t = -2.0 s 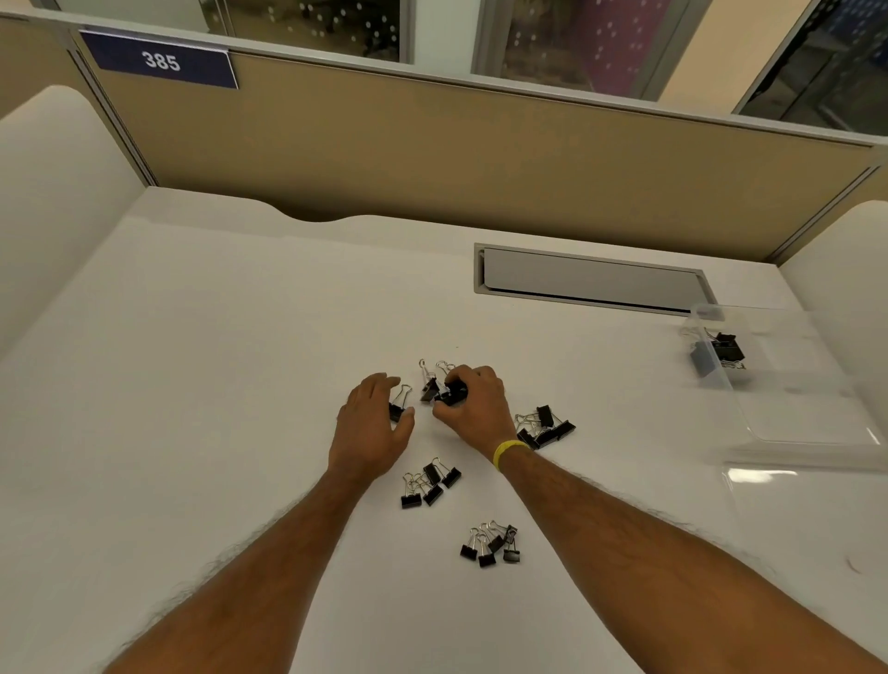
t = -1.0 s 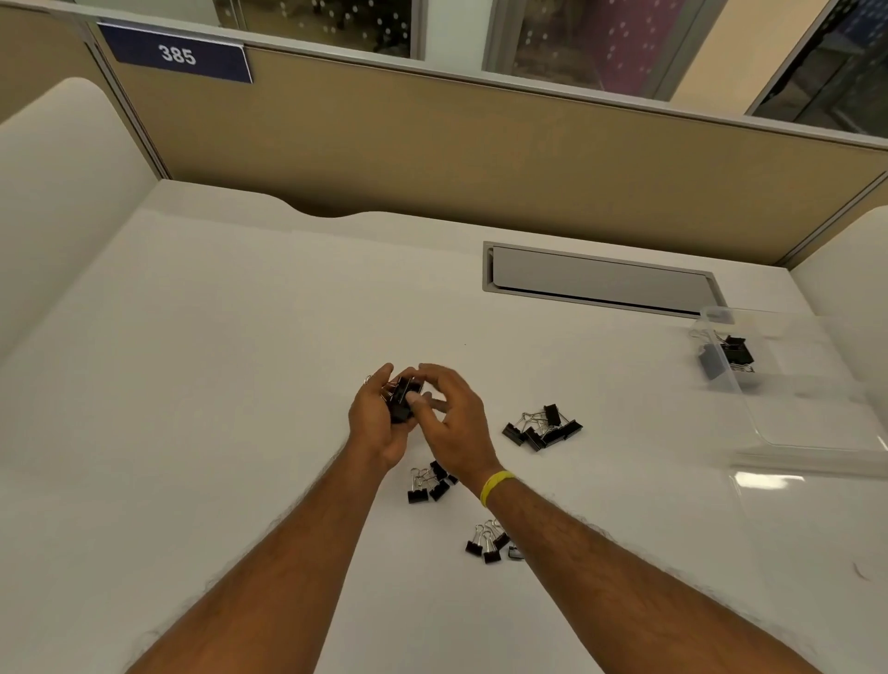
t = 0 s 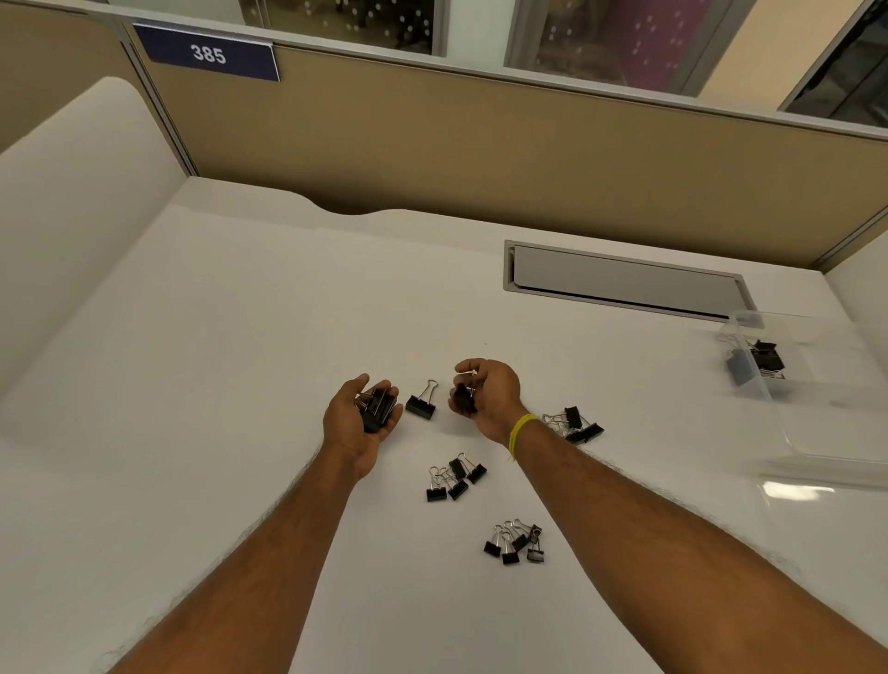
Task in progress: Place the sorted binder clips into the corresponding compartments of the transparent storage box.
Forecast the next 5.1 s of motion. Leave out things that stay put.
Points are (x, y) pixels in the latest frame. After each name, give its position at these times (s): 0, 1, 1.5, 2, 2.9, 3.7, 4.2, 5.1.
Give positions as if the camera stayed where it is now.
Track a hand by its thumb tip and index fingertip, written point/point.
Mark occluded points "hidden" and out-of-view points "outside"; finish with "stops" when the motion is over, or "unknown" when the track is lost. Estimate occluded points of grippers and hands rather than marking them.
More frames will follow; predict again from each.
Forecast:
bunch of large black binder clips: (376, 409) (386, 411) (501, 398) (675, 427) (828, 407) (796, 430) stops
left hand: (372, 381)/(383, 385) (375, 380)/(386, 384) (497, 374)/(531, 375) (696, 397)/(719, 416) outside (848, 377)/(807, 367) (787, 430)/(758, 408) (569, 494)/(536, 434)
right hand: (474, 378)/(460, 373) (432, 383)/(426, 372) (532, 394)/(523, 370) (681, 413)/(690, 392) (869, 386)/(847, 380) outside/(877, 388) (807, 444)/(790, 425) (584, 497)/(615, 450)

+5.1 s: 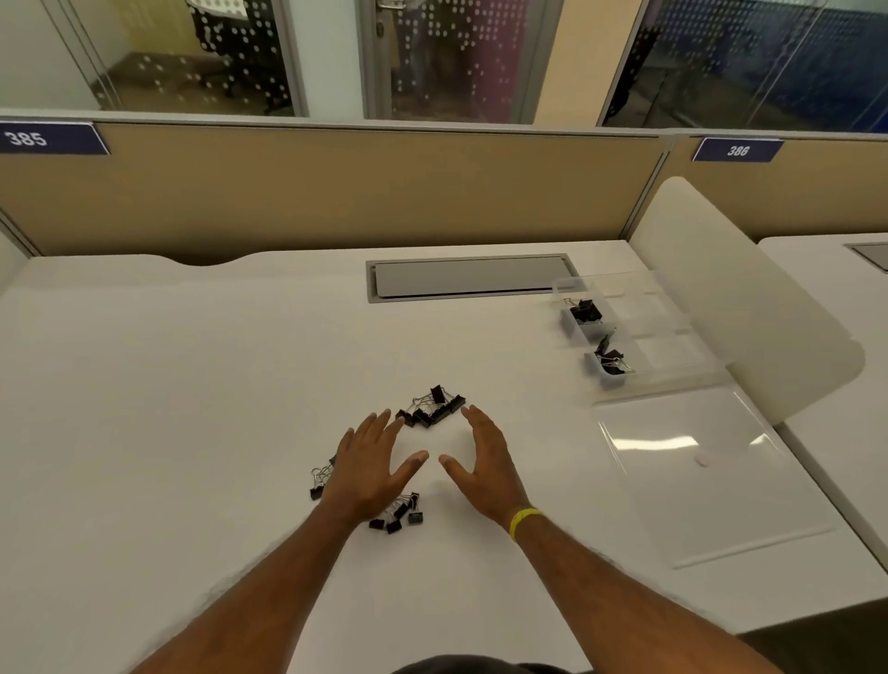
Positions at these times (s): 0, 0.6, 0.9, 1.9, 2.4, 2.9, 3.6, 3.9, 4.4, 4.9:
bunch of medium black binder clips: (431, 409) (431, 409) (431, 415) (409, 390) (365, 404) (364, 416) (371, 421) (358, 426) (356, 428) (369, 431)
left hand: (419, 449)/(398, 413) (393, 411)/(376, 393) (397, 409)/(381, 395) (382, 362)/(408, 363) (352, 381)/(370, 384) (353, 390)/(371, 396) (356, 397)/(376, 400) (344, 400)/(362, 404) (341, 401)/(360, 407) (355, 403)/(375, 409)
right hand: (443, 453)/(464, 408) (440, 428)/(434, 389) (451, 418)/(441, 402) (400, 390)/(393, 379) (416, 428)/(427, 402) (433, 430)/(433, 417) (395, 406)/(398, 389) (404, 432)/(410, 398) (406, 441)/(410, 418) (402, 428)/(409, 401)

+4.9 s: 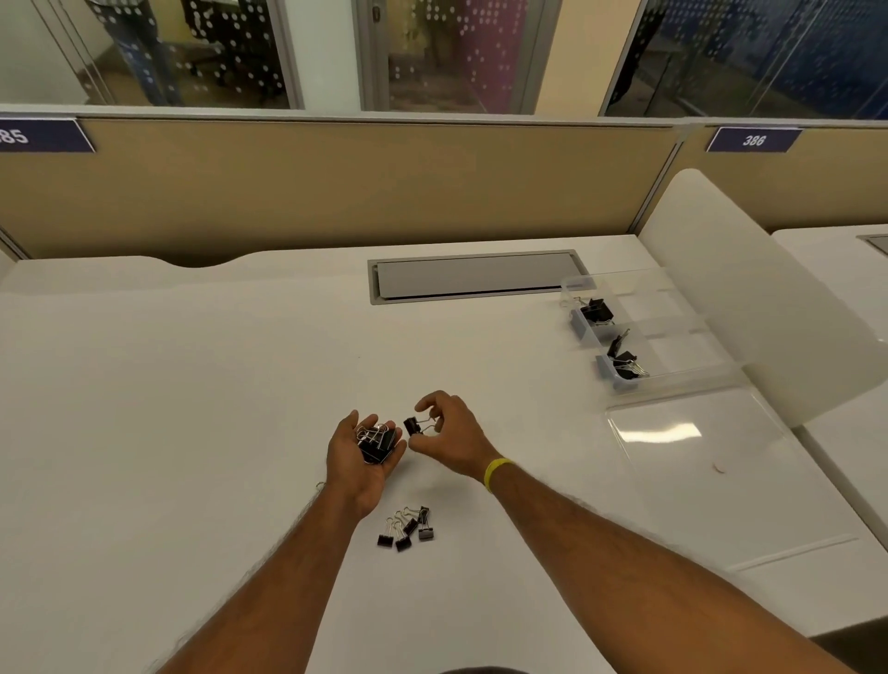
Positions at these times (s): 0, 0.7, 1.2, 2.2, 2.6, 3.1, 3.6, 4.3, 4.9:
bunch of medium black binder clips: (376, 443) (492, 416) (563, 393) (670, 359) stops
left hand: (362, 415)/(382, 420) (488, 388)/(518, 395) (688, 355)/(676, 380) (625, 341)/(609, 336) (627, 365)/(604, 353) (571, 434)/(521, 391) (439, 493)/(402, 444) (332, 519)/(312, 481) (344, 501)/(330, 481)
right hand: (411, 441)/(417, 412) (498, 402)/(496, 383) (649, 361)/(628, 365) (685, 332)/(678, 327) (683, 355)/(680, 349) (570, 427)/(582, 378) (458, 489)/(467, 428) (374, 502)/(377, 460) (354, 490)/(342, 474)

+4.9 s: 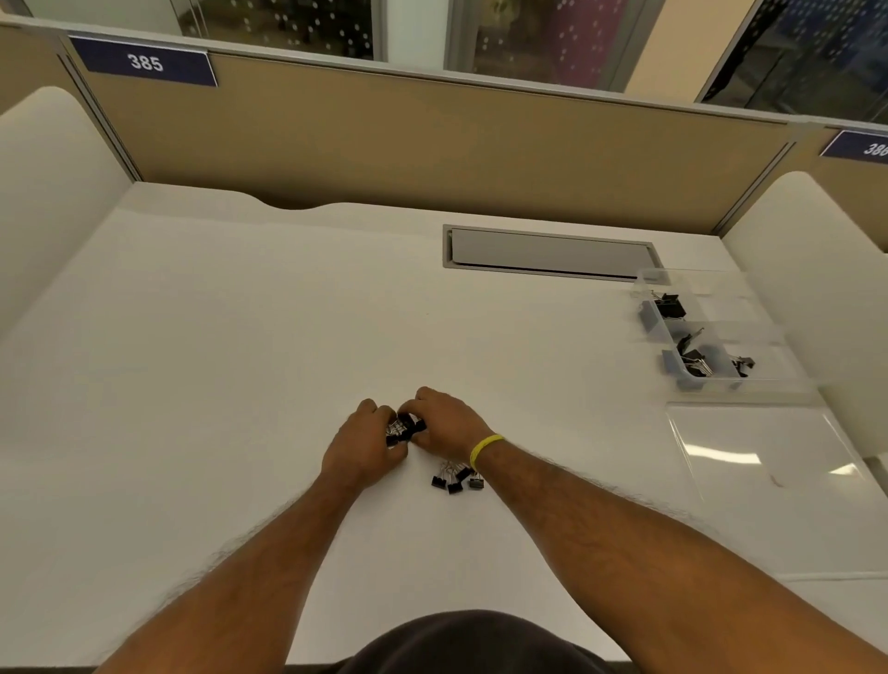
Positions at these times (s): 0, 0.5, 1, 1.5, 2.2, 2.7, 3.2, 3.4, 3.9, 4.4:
bunch of small black binder clips: (404, 428) (407, 426) (401, 413) (394, 418) (392, 424) (414, 429) (494, 419) (539, 427) (671, 417) (758, 336)
left hand: (405, 439)/(392, 421) (404, 435)/(395, 426) (386, 428)/(391, 422) (389, 425)/(386, 421) (363, 419)/(359, 406) (366, 416)/(365, 406) (493, 409)/(495, 401) (545, 415)/(544, 409) (668, 411)/(684, 407) (710, 343)/(710, 332)
right hand: (415, 432)/(404, 416) (414, 439)/(415, 413) (439, 413)/(430, 410) (415, 416)/(401, 402) (394, 417)/(407, 420) (403, 413)/(407, 418) (500, 399)/(488, 400) (547, 408)/(538, 406) (679, 401)/(672, 400) (765, 322)/(766, 320)

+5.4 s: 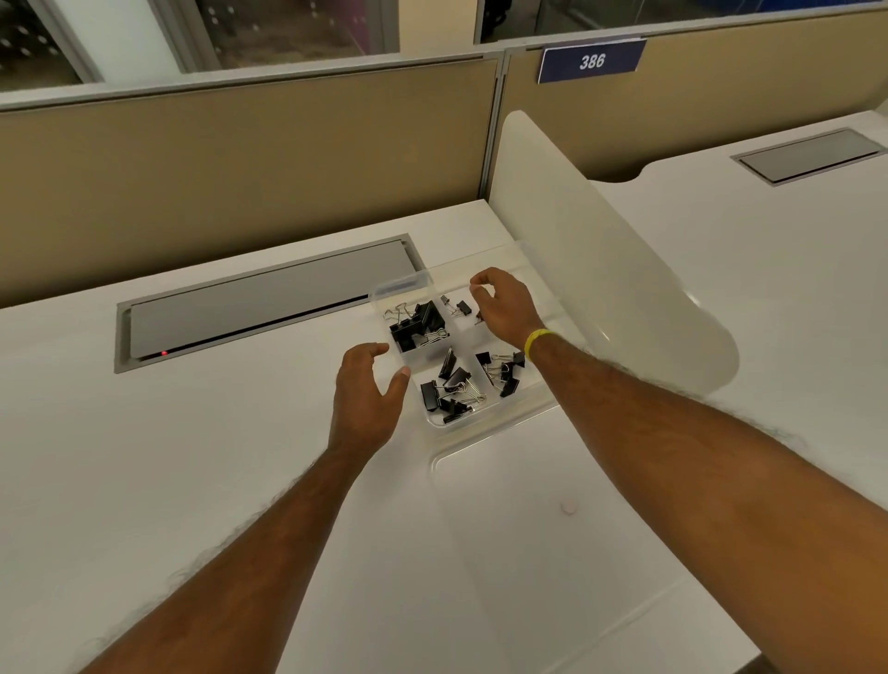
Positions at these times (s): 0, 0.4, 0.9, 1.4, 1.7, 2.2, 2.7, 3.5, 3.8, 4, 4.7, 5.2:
bunch of tiny black binder clips: outside outside outside outside outside outside outside outside outside outside outside (333, 632)
left hand: (404, 369)/(382, 346) (393, 436)/(360, 395) (288, 643)/(264, 544) outside outside outside outside outside outside outside outside (250, 637)/(253, 612)
right hand: (476, 289)/(474, 287) (445, 376)/(451, 340) (335, 555)/(350, 487) outside/(222, 623) outside outside outside outside (183, 672)/outside (202, 658)/outside (256, 641)/outside (327, 617)/(314, 621)

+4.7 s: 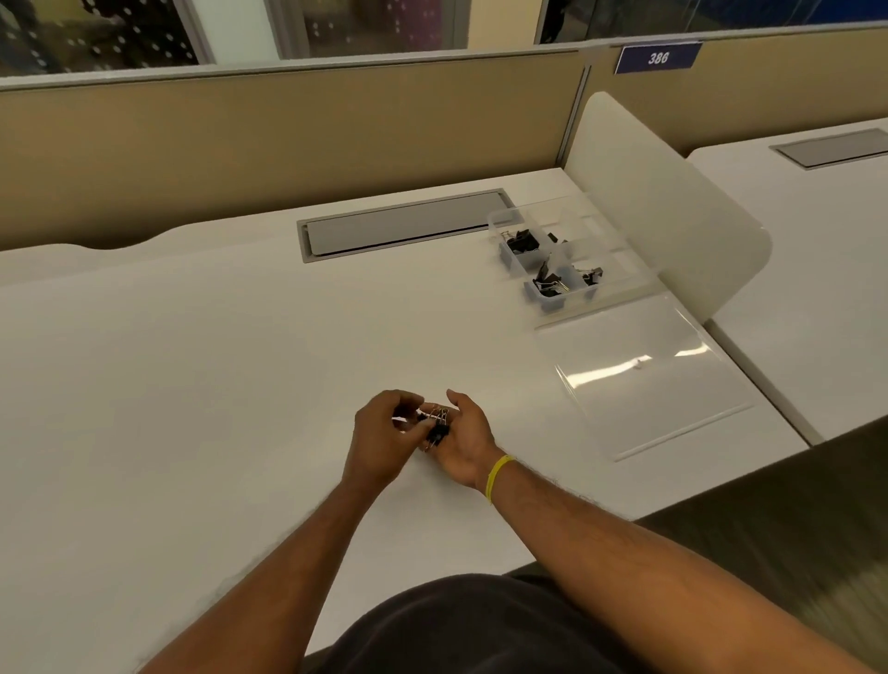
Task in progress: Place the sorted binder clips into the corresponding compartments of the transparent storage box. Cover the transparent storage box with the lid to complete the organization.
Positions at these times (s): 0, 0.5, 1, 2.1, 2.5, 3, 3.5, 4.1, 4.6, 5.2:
bunch of tiny black binder clips: (436, 427) (484, 407) (576, 319) (621, 262) stops
transparent plastic lid: (642, 367) (642, 367) (642, 367) (642, 367) (642, 367) (642, 367) (642, 367) (641, 370) (632, 380) (623, 340)
left hand: (430, 423)/(422, 404) (445, 384)/(445, 373) (517, 323)/(517, 311) (554, 267)/(552, 253) (564, 299)/(558, 271) (565, 373)/(551, 330) (560, 392)/(551, 343) (569, 397)/(551, 344) (564, 397)/(553, 350) (532, 307)/(524, 308)
right hand: (444, 394)/(422, 409) (485, 390)/(477, 391) (576, 309)/(573, 303) (648, 241)/(632, 232) (634, 258)/(638, 237) (617, 351)/(627, 319) (663, 373)/(682, 343) (688, 375)/(716, 357) (718, 365)/(723, 361) (719, 351)/(707, 354)

